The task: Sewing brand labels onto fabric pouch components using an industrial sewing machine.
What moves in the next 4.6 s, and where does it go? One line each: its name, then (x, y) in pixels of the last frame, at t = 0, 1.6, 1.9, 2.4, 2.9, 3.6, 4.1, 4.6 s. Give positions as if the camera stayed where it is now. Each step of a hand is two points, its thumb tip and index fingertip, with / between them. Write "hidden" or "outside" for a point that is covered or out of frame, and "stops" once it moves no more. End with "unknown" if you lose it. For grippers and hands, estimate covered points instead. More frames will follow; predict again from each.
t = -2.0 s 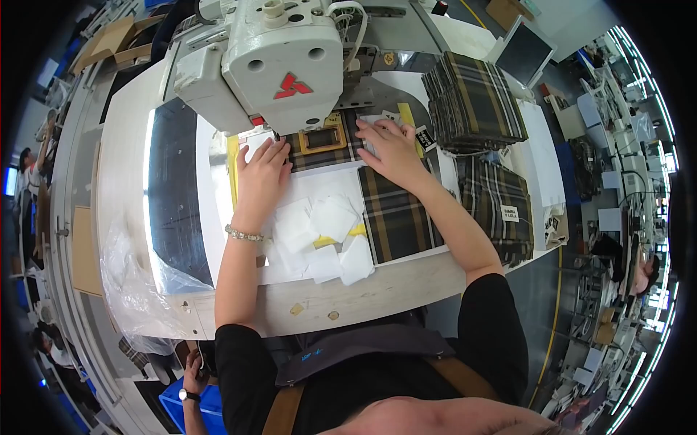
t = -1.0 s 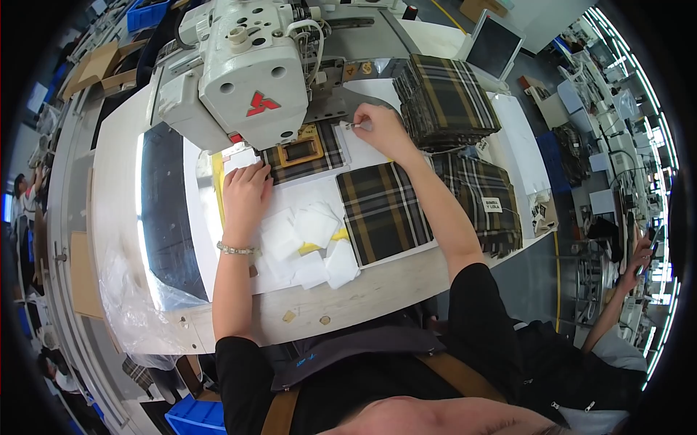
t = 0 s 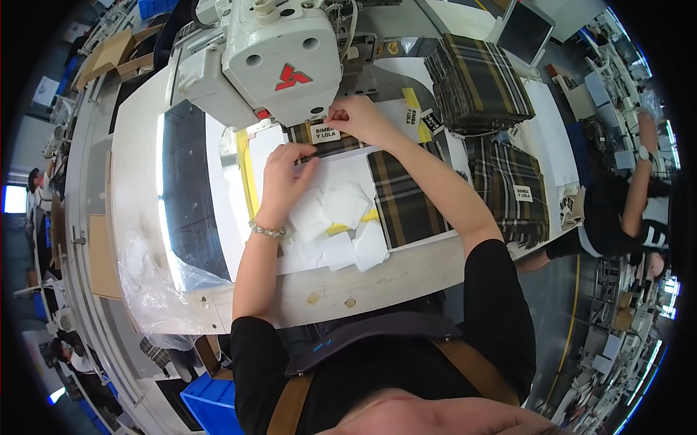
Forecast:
left hand: (314, 161)/(310, 151) (337, 161)/(328, 132) (338, 159)/(327, 130) (340, 161)/(334, 134) (347, 163)/(337, 137) (336, 161)/(329, 142) (312, 156)/(301, 135) (307, 154)/(299, 136)
right hand: (330, 126)/(328, 119) (331, 120)/(332, 116) (352, 132)/(347, 128) (355, 142)/(343, 132) (347, 143)/(340, 132) (346, 144)/(334, 134) (348, 143)/(329, 135) (347, 145)/(326, 133)

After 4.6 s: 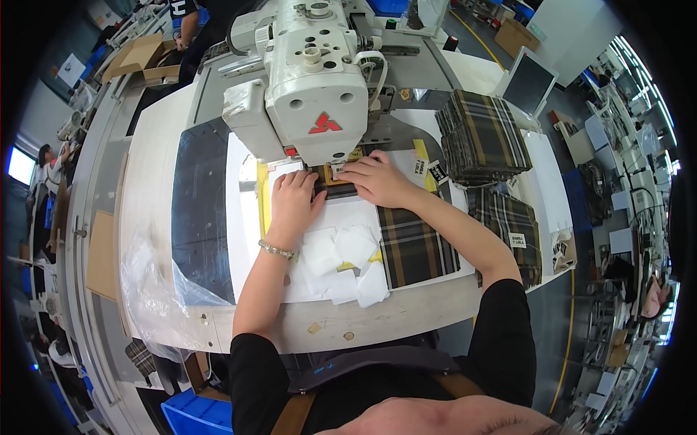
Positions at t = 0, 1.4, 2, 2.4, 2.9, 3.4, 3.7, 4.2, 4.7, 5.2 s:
left hand: (321, 193)/(315, 175) (320, 192)/(316, 176) (320, 193)/(317, 177) (321, 194)/(318, 177) (321, 194)/(318, 177) (320, 193)/(318, 177) (317, 192)/(317, 177) (309, 191)/(314, 178) (302, 182)/(309, 173) (303, 183)/(310, 174)

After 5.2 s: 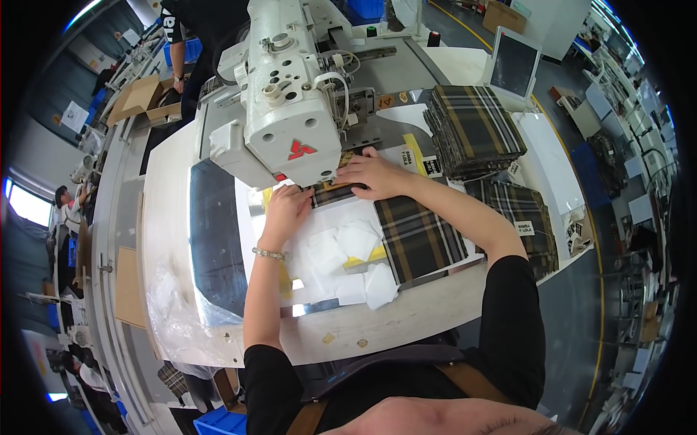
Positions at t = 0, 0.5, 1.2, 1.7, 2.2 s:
plaid fabric panel: (332, 191) (319, 204) (333, 200) stops
left hand: (307, 202)/(312, 192) (294, 214)/(297, 206) (320, 209)/(326, 200) (330, 205)/(338, 195) (324, 205)/(330, 196)
right hand: (355, 191)/(340, 182) (356, 208)/(339, 199) (366, 197)/(353, 192) (365, 203)/(352, 196) (358, 205)/(347, 198)

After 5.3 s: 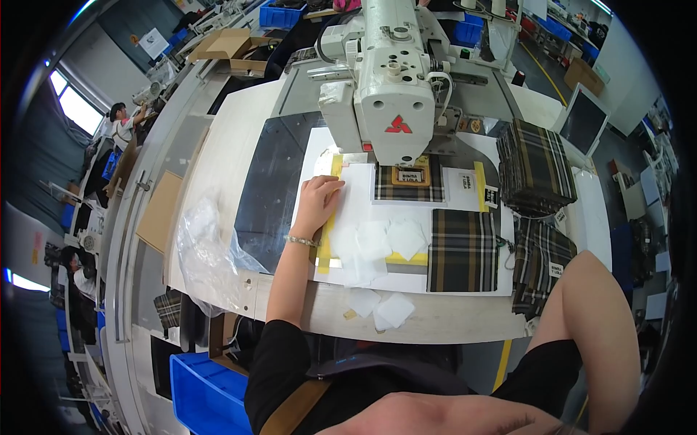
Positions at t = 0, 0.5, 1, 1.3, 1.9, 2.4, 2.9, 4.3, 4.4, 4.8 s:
plaid fabric panel: (408, 185) (408, 185) (408, 185) (408, 185) (412, 180) (404, 181) (406, 205) (403, 252) stops
white brand label: (409, 176) (409, 176) (409, 176) (409, 176) (408, 176) (409, 187) (425, 198) (418, 252) stops
green-handled scissors: (502, 243) (502, 243) (502, 243) (502, 243) (494, 239) (496, 237) (451, 200) (499, 215) (502, 213) (518, 212)
left hand: (336, 193)/(342, 185) (336, 193)/(341, 185) (334, 193)/(339, 186) (367, 198)/(375, 187) (375, 192)/(379, 189) (395, 205)/(400, 203) (429, 216)/(440, 210) (421, 292)/(434, 281) (422, 293)/(434, 283) (424, 295)/(433, 287)

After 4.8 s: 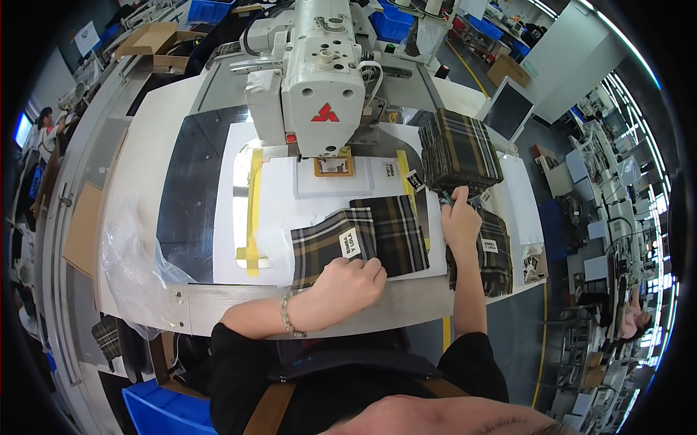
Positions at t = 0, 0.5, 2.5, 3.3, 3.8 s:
plaid fabric panel: (332, 246) (333, 244) (330, 206) (330, 173) (327, 175)
white brand label: (350, 243) (349, 242) (339, 200) (335, 215) (332, 212)
green-handled scissors: (444, 196) (363, 196) hidden hidden hidden
left hand: (361, 284)/(369, 275) (360, 284)/(371, 272) (297, 220)/(296, 220) (305, 205)/(263, 134) (310, 200)/(261, 133)
right hand: (444, 205)/(452, 193) (367, 205)/(358, 181) (375, 174)/(321, 188) (371, 189)/(351, 167) (368, 189)/(350, 177)

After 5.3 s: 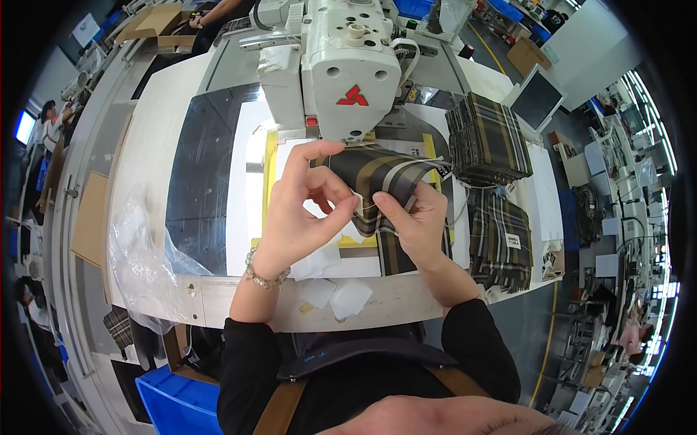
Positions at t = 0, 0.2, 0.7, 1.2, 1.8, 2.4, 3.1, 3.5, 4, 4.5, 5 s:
plaid fabric panel: (376, 183) (373, 182) (361, 182) (357, 186) (344, 186) (502, 214) (497, 234) stops
white brand label: (357, 203) (358, 200) (350, 194) (347, 197) (343, 210) (507, 232) (511, 246) stops
white backing square: (316, 293) (316, 293) (316, 293) (316, 293) (316, 293) (316, 293) (316, 293) (319, 292) (320, 298) (312, 301) (321, 220)
white backing square: (350, 298) (350, 298) (350, 298) (350, 298) (350, 298) (350, 298) (350, 298) (344, 300) (337, 317) (344, 327) (343, 235)
left hand: (352, 200)/(337, 149) (350, 200)/(334, 144) (344, 192)/(330, 145) (340, 194)/(325, 152) (320, 201)/(292, 178) (277, 194)/(251, 185) (300, 267)/(306, 255) (300, 293)/(303, 287) (316, 309)/(315, 291) (307, 305)/(305, 287) (319, 223)/(310, 195)
right hand: (376, 198)/(374, 179) (375, 198)/(373, 178) (376, 196)/(362, 183) (378, 184)/(358, 171) (380, 183)/(362, 162) (527, 223)/(532, 209) (515, 234)/(524, 220) (362, 319)/(352, 300) (355, 326)/(341, 314) (360, 327)/(351, 323) (352, 255)/(338, 239)

